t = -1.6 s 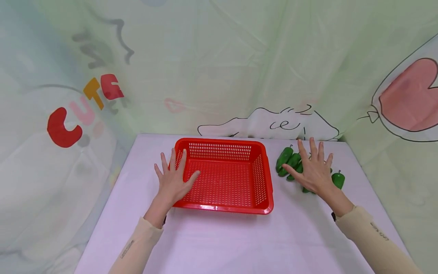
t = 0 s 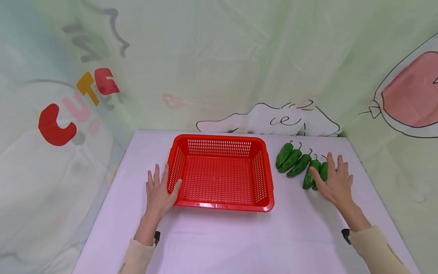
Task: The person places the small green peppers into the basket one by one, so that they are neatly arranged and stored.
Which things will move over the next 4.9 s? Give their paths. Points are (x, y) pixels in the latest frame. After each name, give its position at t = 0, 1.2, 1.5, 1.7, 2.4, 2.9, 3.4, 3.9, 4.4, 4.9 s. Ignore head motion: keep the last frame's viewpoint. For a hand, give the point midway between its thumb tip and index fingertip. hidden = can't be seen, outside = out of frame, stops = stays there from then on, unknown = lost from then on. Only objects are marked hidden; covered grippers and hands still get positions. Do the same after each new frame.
small green pepper: (336, 181) (336, 181) (336, 181) (336, 181) (333, 181) (333, 181) (333, 181) (339, 179) (335, 173) (317, 171)
right hand: (331, 161) (363, 180) (364, 180) (362, 179) (350, 179) (347, 180) (348, 179) (355, 177) (351, 171) (332, 167)

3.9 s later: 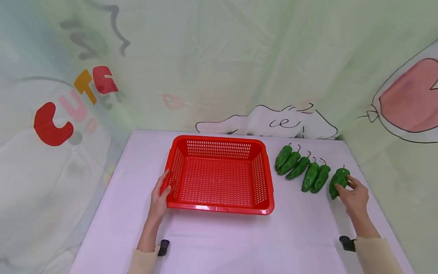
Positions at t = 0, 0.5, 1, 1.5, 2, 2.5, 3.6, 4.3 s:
small green pepper: (339, 182) (335, 175) (317, 173) (295, 165) (278, 158) (258, 151) (220, 150) (193, 156)
right hand: (353, 180) (349, 174) (331, 170) (308, 162) (292, 154) (270, 147) (232, 146) (203, 151)

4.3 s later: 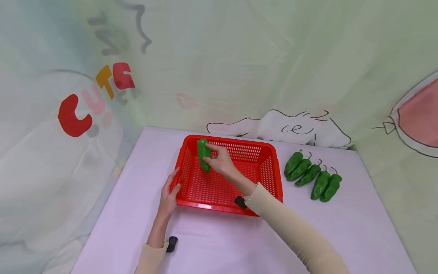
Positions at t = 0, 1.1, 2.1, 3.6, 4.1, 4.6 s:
small green pepper: (204, 155) (196, 172) stops
right hand: (214, 152) (205, 166) (207, 162) (288, 148) (317, 157) (345, 171)

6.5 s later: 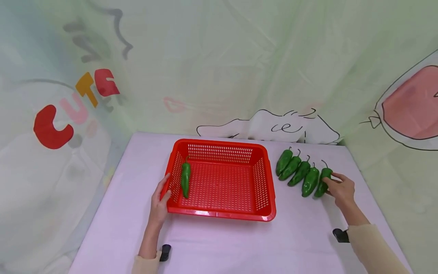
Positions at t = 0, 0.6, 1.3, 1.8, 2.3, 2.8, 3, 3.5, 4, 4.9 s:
small green pepper: (324, 182) (309, 171) (277, 160) (251, 158) (223, 162) (210, 173) (208, 173) (202, 175) (197, 177) (196, 178)
right hand: (338, 176) (323, 165) (292, 153) (265, 148) (235, 153) (220, 162) (218, 163) (213, 166) (207, 167) (208, 169)

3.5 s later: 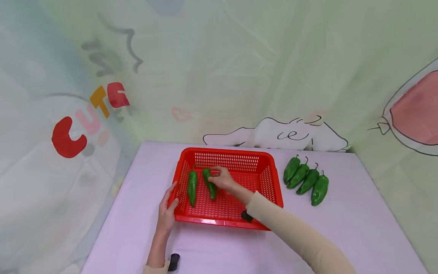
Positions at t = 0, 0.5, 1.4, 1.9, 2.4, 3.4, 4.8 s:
right hand: (219, 174) (214, 175) (214, 177) (227, 172) (259, 159) (333, 172) (332, 178)

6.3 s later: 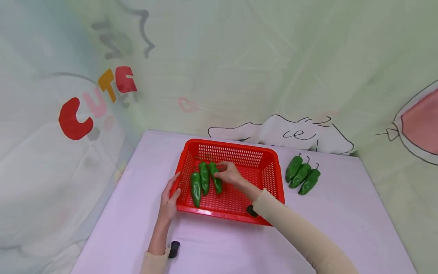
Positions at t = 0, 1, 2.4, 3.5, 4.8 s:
right hand: (225, 170) (223, 173) (320, 164) (326, 176) (325, 178)

